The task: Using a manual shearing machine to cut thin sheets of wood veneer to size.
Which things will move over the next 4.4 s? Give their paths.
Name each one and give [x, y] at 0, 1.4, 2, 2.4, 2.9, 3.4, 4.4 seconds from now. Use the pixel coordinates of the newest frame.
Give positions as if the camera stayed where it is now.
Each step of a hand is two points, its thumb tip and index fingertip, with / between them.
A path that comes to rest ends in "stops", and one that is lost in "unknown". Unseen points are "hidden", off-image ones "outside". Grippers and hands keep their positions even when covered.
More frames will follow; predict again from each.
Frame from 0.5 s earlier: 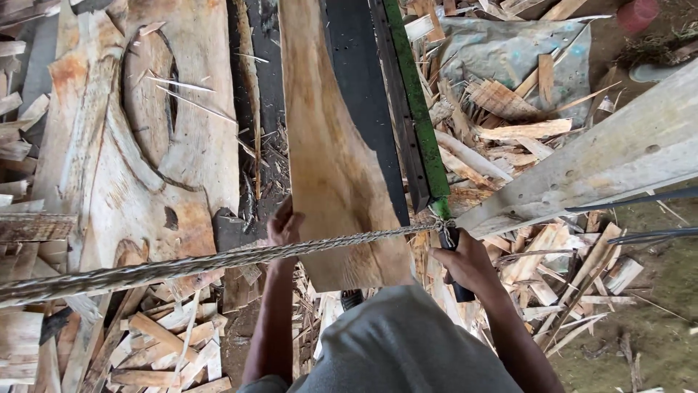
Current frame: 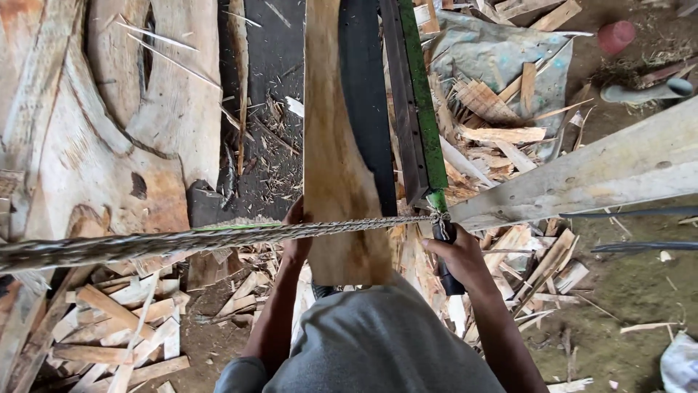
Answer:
long wood veneer sheet: [336, 147] [352, 165] [370, 165] [371, 160] [365, 155] [365, 146] [374, 123]
green shear blade lever with black handle: [420, 126] [414, 131] [409, 134] [407, 136] [398, 139] [399, 135] [412, 143]
left hand: [311, 215]/[305, 195] [332, 246]/[326, 222] [349, 234]/[347, 219] [346, 207]/[346, 194] [347, 206]/[345, 193] [348, 205]/[347, 187] [359, 164]/[359, 141]
right hand: [424, 242]/[435, 239] [430, 239]/[433, 234] [424, 238]/[430, 233] [420, 239]/[427, 234] [408, 242]/[415, 238] [402, 241]/[408, 240] [414, 242]/[424, 241]

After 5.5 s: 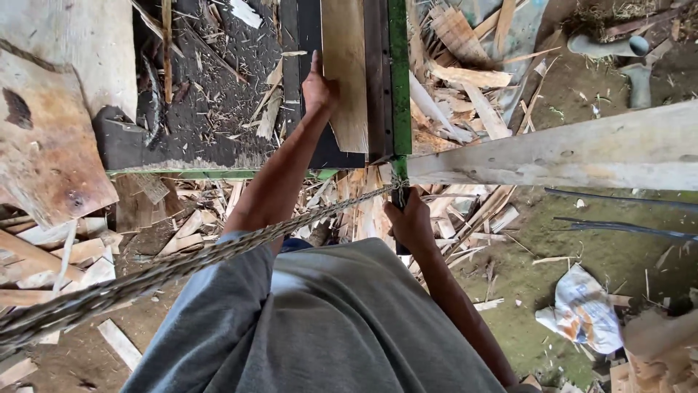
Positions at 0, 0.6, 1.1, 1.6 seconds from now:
long wood veneer sheet: [346, 60] [341, 71] [320, 61] [293, 70]
left hand: [328, 81]/[315, 51] [327, 94]/[315, 58] [308, 104]/[298, 80] [275, 132]/[275, 111]
right hand: [385, 203]/[401, 200] [378, 214]/[391, 205] [381, 206]/[392, 205] [385, 218]/[399, 214]

